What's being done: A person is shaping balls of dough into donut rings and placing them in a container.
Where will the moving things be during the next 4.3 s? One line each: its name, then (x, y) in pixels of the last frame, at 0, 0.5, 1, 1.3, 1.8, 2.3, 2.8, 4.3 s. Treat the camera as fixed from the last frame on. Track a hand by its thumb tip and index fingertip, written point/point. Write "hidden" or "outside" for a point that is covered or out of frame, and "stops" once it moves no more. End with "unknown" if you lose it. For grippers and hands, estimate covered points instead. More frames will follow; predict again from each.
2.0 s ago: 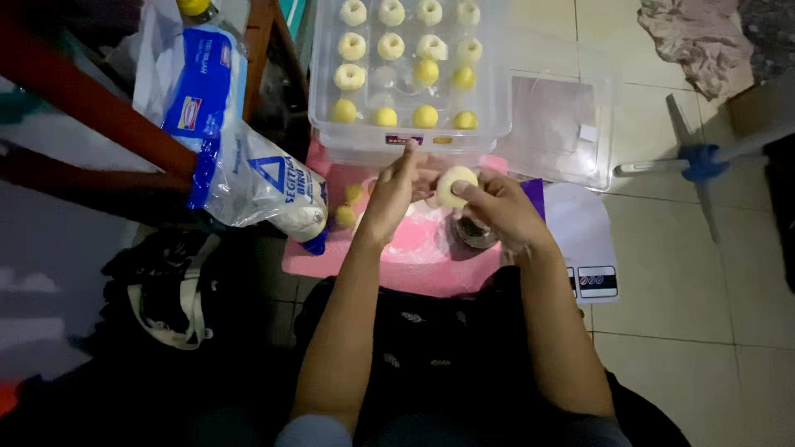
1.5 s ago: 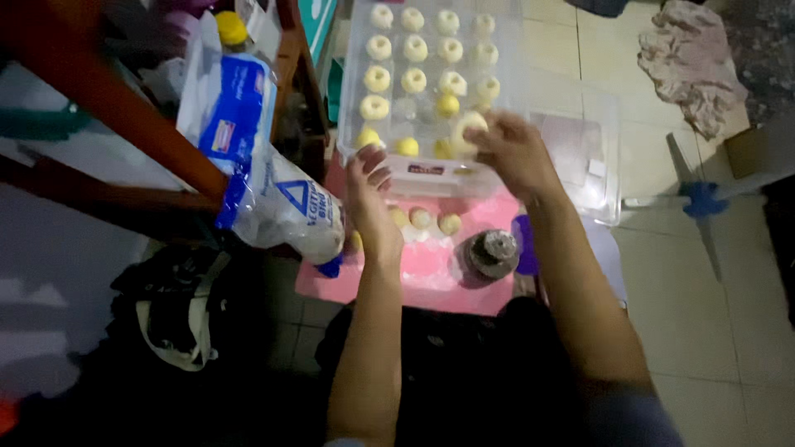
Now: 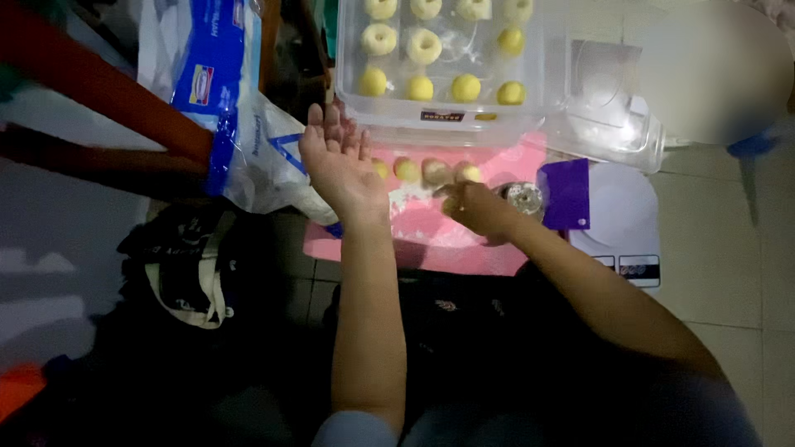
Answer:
yellow dough piece: (452, 205) (454, 216) (435, 229) hidden hidden hidden hidden hidden
small round metal press: (524, 199) (524, 199) (524, 199) (524, 199) (524, 199) (524, 199) (524, 199) (433, 216)
left hand: (310, 131)/(313, 111) (323, 126)/(330, 102) (321, 122)/(329, 98) (325, 116)/(334, 101) (324, 118)/(333, 101) (323, 120)/(333, 102) (326, 119)/(336, 105) (349, 113)/(362, 95)
right hand: (473, 224)/(465, 212) (445, 219)/(457, 203) (446, 230)/(449, 228) (412, 206)/(414, 198) (405, 195)/(399, 189) (408, 195)/(413, 202) (407, 201)/(406, 206) (450, 227)/(435, 210)

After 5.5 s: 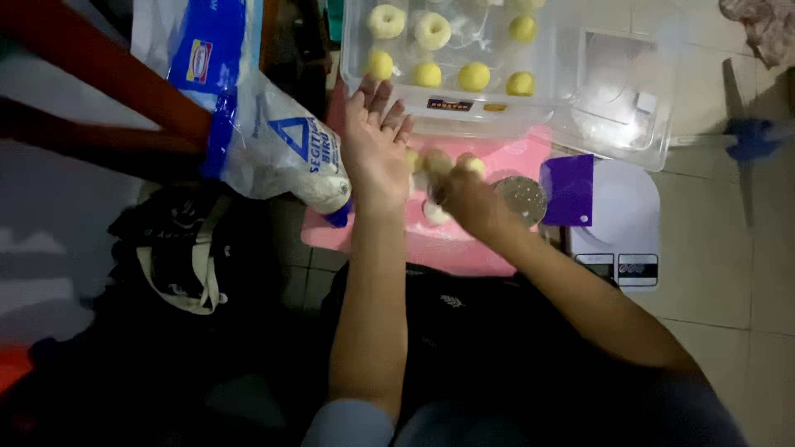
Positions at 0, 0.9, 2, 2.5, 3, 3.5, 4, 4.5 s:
yellow dough piece: (436, 210) (436, 210) (436, 210) (433, 212) (481, 162) (483, 170) stops
small round metal press: (443, 189) (434, 207) (515, 193) (523, 194) hidden hidden hidden hidden
left hand: (358, 97)/(371, 77) (356, 97)/(367, 77) (352, 99)/(364, 79) (355, 98)/(366, 81) (484, 164)/(472, 150) (493, 173)/(482, 158) (502, 175)/(490, 164) (498, 178)/(488, 166)
right hand: (455, 175)/(435, 155) (444, 211)/(433, 207) (523, 185)/(511, 172) (422, 213)/(437, 209) (477, 177)/(491, 181) (503, 152)/(490, 159) (505, 157)/(495, 164) (509, 152)/(496, 158)

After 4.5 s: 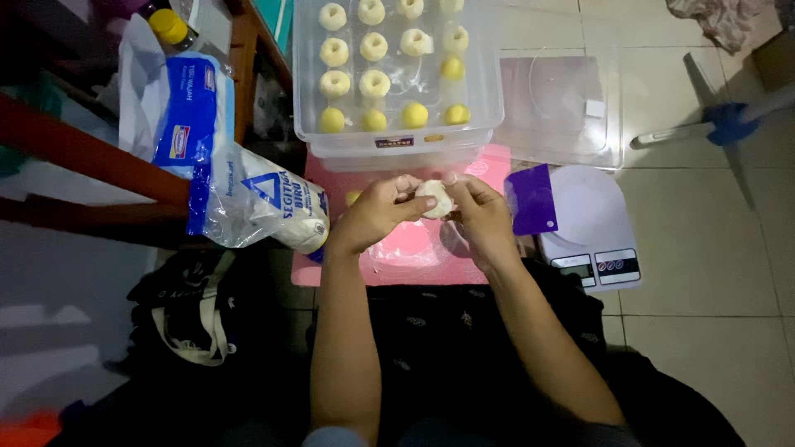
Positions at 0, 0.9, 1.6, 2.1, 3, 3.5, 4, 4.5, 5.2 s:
yellow dough piece: (434, 199) (424, 181) (446, 189) (443, 178) (427, 172) (434, 183) (433, 189) stops
left hand: (439, 200)/(436, 191) (427, 173)/(423, 169) (430, 173)/(429, 169) (452, 186)/(431, 174) (440, 175)/(410, 179) (385, 146)/(417, 134) (397, 145)/(398, 151) (396, 151)/(433, 166) (386, 150)/(424, 184)
right hand: (444, 176)/(438, 183) (446, 180)/(451, 156) (448, 190)/(448, 192) (461, 161)/(445, 172) (455, 174)/(446, 156) (479, 165)/(451, 199) (486, 153)/(450, 200) (466, 158)/(455, 212) (450, 187)/(445, 204)

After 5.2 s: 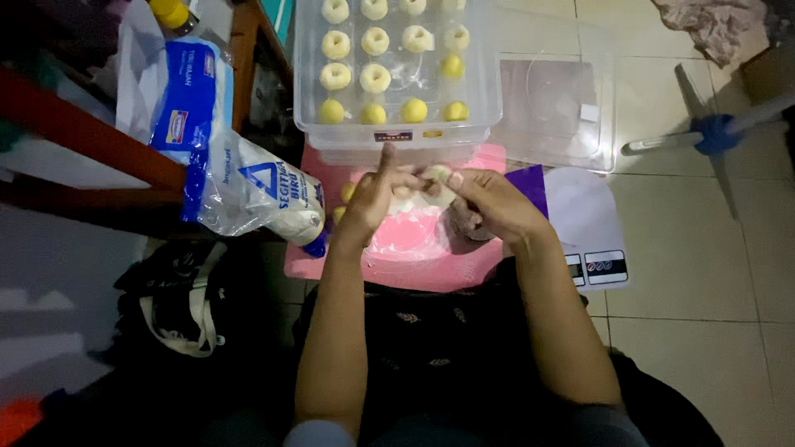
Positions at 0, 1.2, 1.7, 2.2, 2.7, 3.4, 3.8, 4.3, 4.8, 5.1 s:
yellow dough piece: (437, 184) (411, 73) (404, 73) stops
yellow dough ball: (452, 66) hidden (464, 70) (426, 138) (389, 204) (388, 210) hidden hidden hidden (388, 218)
left hand: (388, 142)/(424, 179) (340, 136)/(352, 128) (325, 135)/(337, 124) (290, 139)/(305, 122) (301, 133)/(318, 122) (306, 137)/(320, 123) (307, 137)/(324, 125) (307, 138)/(324, 125) (312, 139)/(329, 125) (314, 137)/(332, 123)
right hand: (449, 182)/(444, 199) (418, 55)/(423, 57) (452, 72)/(458, 58) (420, 146)/(413, 142) (391, 202)/(392, 196) (419, 201)/(398, 192) (394, 215)/(385, 205) (392, 208)/(376, 214) (377, 217)/(361, 203) (390, 211)/(392, 215)

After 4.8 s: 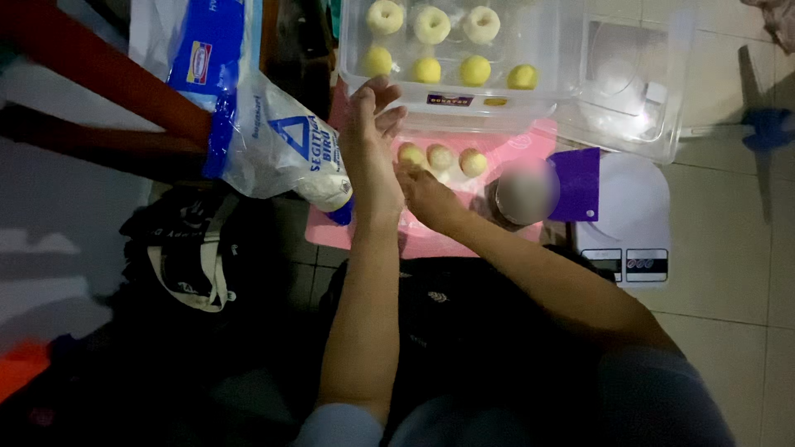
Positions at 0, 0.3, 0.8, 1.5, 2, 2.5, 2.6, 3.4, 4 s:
yellow dough ball: hidden (423, 190) (417, 183) (430, 205) stops
small round metal press: (529, 189) (529, 189) (529, 189) (529, 189) (529, 189) (515, 193) (495, 198) (429, 201) (443, 184)
left hand: (365, 97)/(384, 81) (368, 95)/(387, 80) (370, 96)/(388, 78) (373, 95)/(393, 80) (374, 96)/(391, 78) (382, 94)/(403, 79) (379, 92)/(402, 77) (373, 96)/(391, 80) (373, 95)/(390, 79)
right hand: (408, 187)/(392, 170) (422, 181)/(424, 186) (423, 176)/(427, 180) (434, 192)/(431, 174) (487, 191)/(496, 150) (516, 182)/(522, 155) (486, 196)/(490, 164) (448, 207)/(426, 192) (461, 183)/(450, 182)

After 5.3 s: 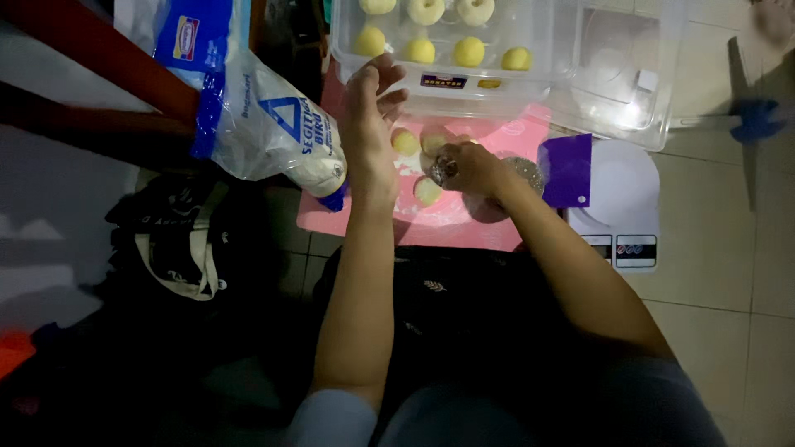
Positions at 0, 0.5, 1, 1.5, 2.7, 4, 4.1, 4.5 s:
yellow dough ball: (427, 191) (427, 191) hidden hidden (428, 197) (477, 128) (475, 122) (481, 124)
small round metal press: (446, 168) (429, 181) (427, 190) (428, 188) (526, 177) hidden hidden hidden
left hand: (368, 77)/(388, 61) (373, 76)/(394, 60) (375, 73)/(394, 57) (367, 78)/(385, 62) (388, 79)/(406, 72) (468, 122)/(453, 106) (465, 114)/(447, 102) (475, 115)/(458, 101)
right hand: (445, 183)/(442, 156) (433, 185)/(427, 169) (440, 201)/(422, 182) (433, 188)/(421, 186) (428, 205)/(428, 188) (497, 125)/(490, 137) (486, 133)/(485, 136) (489, 126)/(486, 132)

